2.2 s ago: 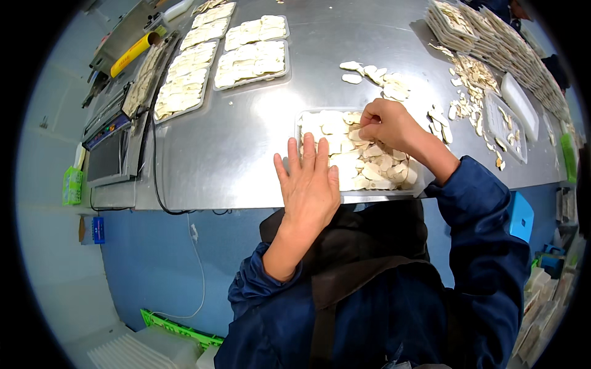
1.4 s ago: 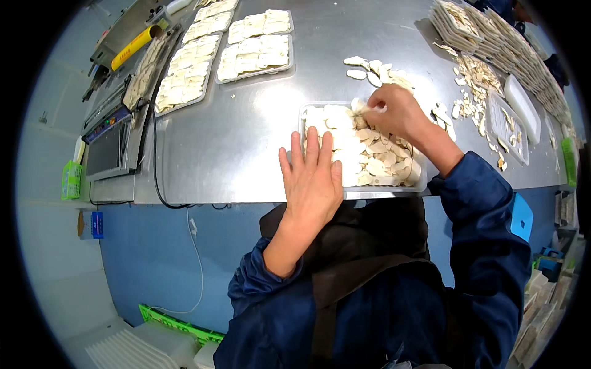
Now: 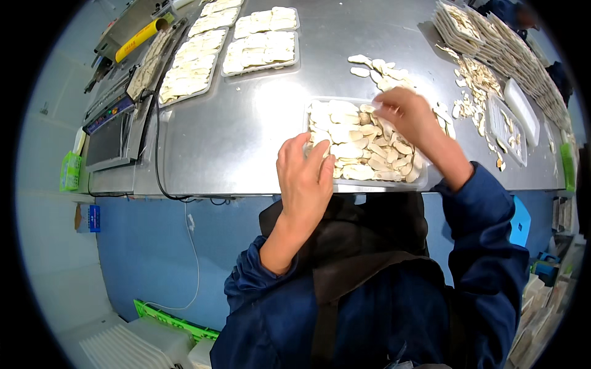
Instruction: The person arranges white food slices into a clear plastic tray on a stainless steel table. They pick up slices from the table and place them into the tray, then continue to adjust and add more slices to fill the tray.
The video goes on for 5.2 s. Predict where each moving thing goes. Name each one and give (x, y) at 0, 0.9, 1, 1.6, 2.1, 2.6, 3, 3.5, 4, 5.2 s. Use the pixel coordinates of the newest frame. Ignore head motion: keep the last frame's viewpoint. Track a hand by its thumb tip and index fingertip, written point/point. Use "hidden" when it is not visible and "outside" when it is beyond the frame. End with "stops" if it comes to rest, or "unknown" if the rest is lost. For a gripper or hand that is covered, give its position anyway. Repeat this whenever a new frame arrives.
handful of white slices: hidden hidden hidden hidden hidden (358, 139) (313, 175) (319, 180) (341, 190) (304, 187)
oval white slice: hidden (383, 117) (385, 114) (398, 107) (403, 111) (412, 121) stops
left hand: (328, 158)/(324, 144) (334, 139)/(336, 130) (329, 140)/(331, 132) (339, 136)/(335, 132) (334, 135)/(328, 132) (352, 127)/(377, 125) (295, 147)/(325, 143) (301, 157)/(329, 151) (329, 166)/(353, 163) (294, 157)/(312, 155)
right hand: (378, 113)/(377, 100) (389, 126)/(396, 120) (395, 125)/(402, 118) (400, 121)/(406, 119) (409, 125)/(413, 121) (374, 154)/(377, 136) (501, 46)/(496, 40) (365, 137)/(368, 129) (367, 135)/(370, 132) (360, 147)/(363, 135)

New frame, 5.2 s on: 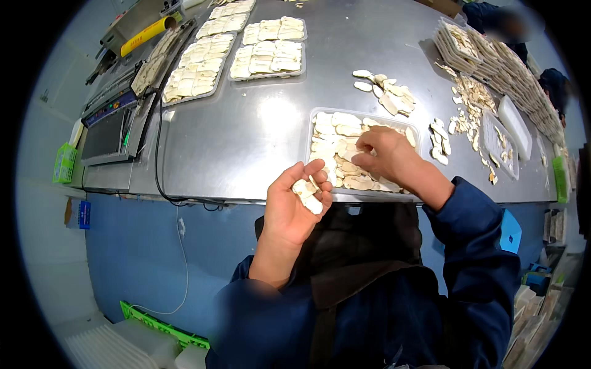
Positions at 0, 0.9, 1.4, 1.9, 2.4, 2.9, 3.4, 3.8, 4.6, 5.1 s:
handful of white slices: (307, 195) (295, 181) (283, 179) (274, 174) (277, 172) (282, 175) (283, 179) (286, 172) (322, 161) (443, 155)
long white slice: hidden hidden hidden (352, 126) (370, 87) hidden hidden hidden hidden hidden
left hand: (298, 166)/(316, 164) (282, 156)/(302, 152) (271, 156)/(289, 150) (261, 152)/(277, 146) (265, 152)/(280, 146) (270, 154)/(284, 151) (272, 156)/(287, 150) (268, 150)/(292, 139) (306, 136)/(327, 136) (390, 160)/(386, 135)
right hand: (361, 158)/(364, 147) (358, 158)/(360, 151) (378, 122)/(380, 124) (354, 133)/(354, 119) (381, 92)/(384, 81) (338, 127)/(340, 128) (340, 136)/(345, 132) (322, 133)/(331, 134) (350, 129)/(333, 142) (446, 142)/(439, 136)

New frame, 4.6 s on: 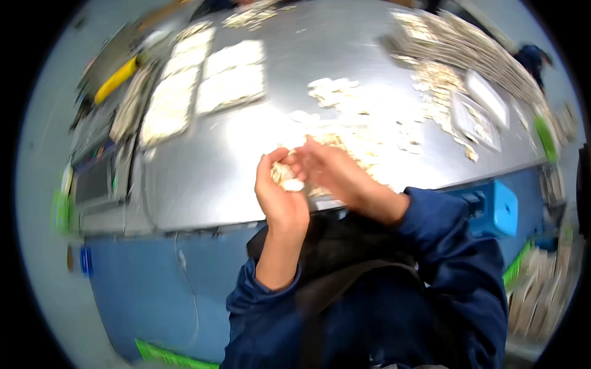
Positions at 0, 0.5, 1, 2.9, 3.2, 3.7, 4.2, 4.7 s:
handful of white slices: (286, 177) (409, 144) hidden hidden hidden hidden hidden hidden
left hand: (267, 157)/(286, 153) (347, 162)/(337, 140) (251, 187)/(246, 180) (282, 190)/(282, 181) (283, 189)/(283, 179) (284, 187)/(285, 178) (285, 186)/(287, 178) (284, 190)/(278, 174)
right hand: (306, 142)/(293, 157) (408, 131)/(401, 126) (434, 80)/(434, 79) (306, 112)/(311, 113) (297, 142)/(301, 138) (299, 144)/(302, 137) (301, 145)/(302, 133) (313, 113)/(319, 101)

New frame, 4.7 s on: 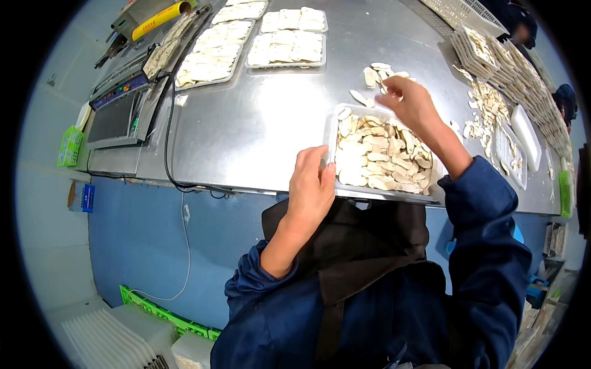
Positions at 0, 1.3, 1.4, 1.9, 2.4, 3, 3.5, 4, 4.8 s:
flat white slice: hidden (352, 166) (357, 158) (341, 82) stops
left hand: (329, 166)/(327, 149) (331, 168)/(325, 146) (331, 168)/(325, 147) (332, 163)/(325, 147) (333, 151)/(326, 134) (336, 159)/(329, 145) (336, 155)/(329, 141) (337, 149)/(329, 134) (352, 138)/(351, 126)
right hand: (378, 98)/(385, 87) (353, 175)/(355, 158) (357, 161)/(362, 148) (358, 153)/(364, 144) (378, 122)/(383, 129) (341, 134)/(356, 149) (362, 121)/(363, 125) (362, 141)/(359, 132) (382, 113)/(382, 112)

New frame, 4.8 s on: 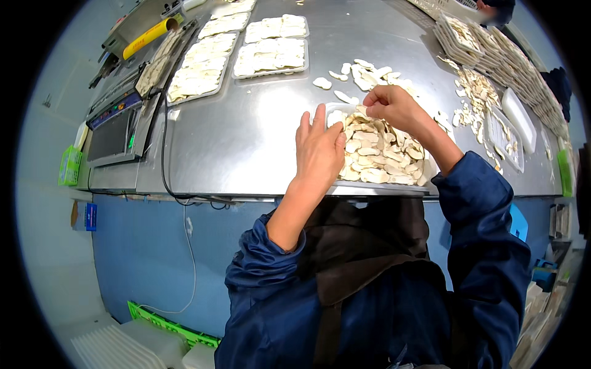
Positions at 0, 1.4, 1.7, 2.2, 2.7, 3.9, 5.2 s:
flat white slice: (322, 83) (334, 82) stops
small pile of white slices: (445, 133) (445, 133) (445, 133) (445, 133) (445, 133) (445, 133) (446, 105)
bunch of broken slice scraps: (468, 117) (468, 117) (464, 119) (462, 118) (466, 101) (477, 96) (477, 96)
left hand: (341, 137)/(339, 126) (339, 93)/(320, 81) (337, 72)/(326, 71) (262, 145)/(260, 140) (275, 151)/(271, 144) (276, 153)/(272, 149) (317, 166)/(313, 156)
right hand: (368, 110)/(368, 109) (522, 78)/(515, 80) (470, 115)/(473, 105) (459, 130)/(465, 114) (447, 118)/(446, 108) (486, 122)/(484, 115) (452, 119)/(461, 107)

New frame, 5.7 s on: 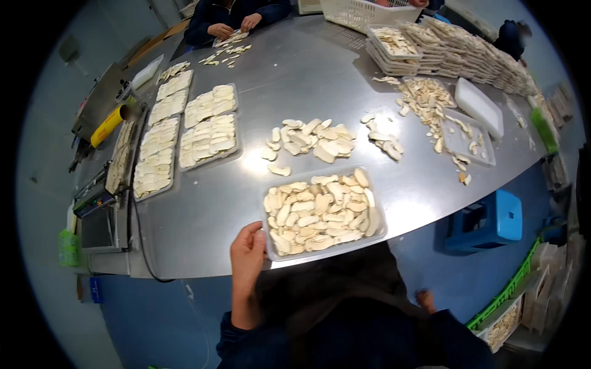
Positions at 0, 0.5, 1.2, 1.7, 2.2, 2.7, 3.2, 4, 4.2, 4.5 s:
left hand: (260, 230)/(262, 224) (259, 225)/(260, 218) (266, 216)/(261, 206) (286, 217)/(266, 190) (325, 222)/(307, 191) (326, 222)/(313, 193) (326, 223)/(313, 193) (340, 217)/(325, 185) stops
right hand: (415, 288)/(416, 293) (376, 270)/(378, 275) (394, 262)/(395, 267) (412, 197)/(410, 197) (336, 190)/(349, 186) (336, 188)/(344, 186) (330, 175)/(336, 175) (353, 195)/(348, 189) (352, 182)/(347, 178) (351, 196)/(344, 195)

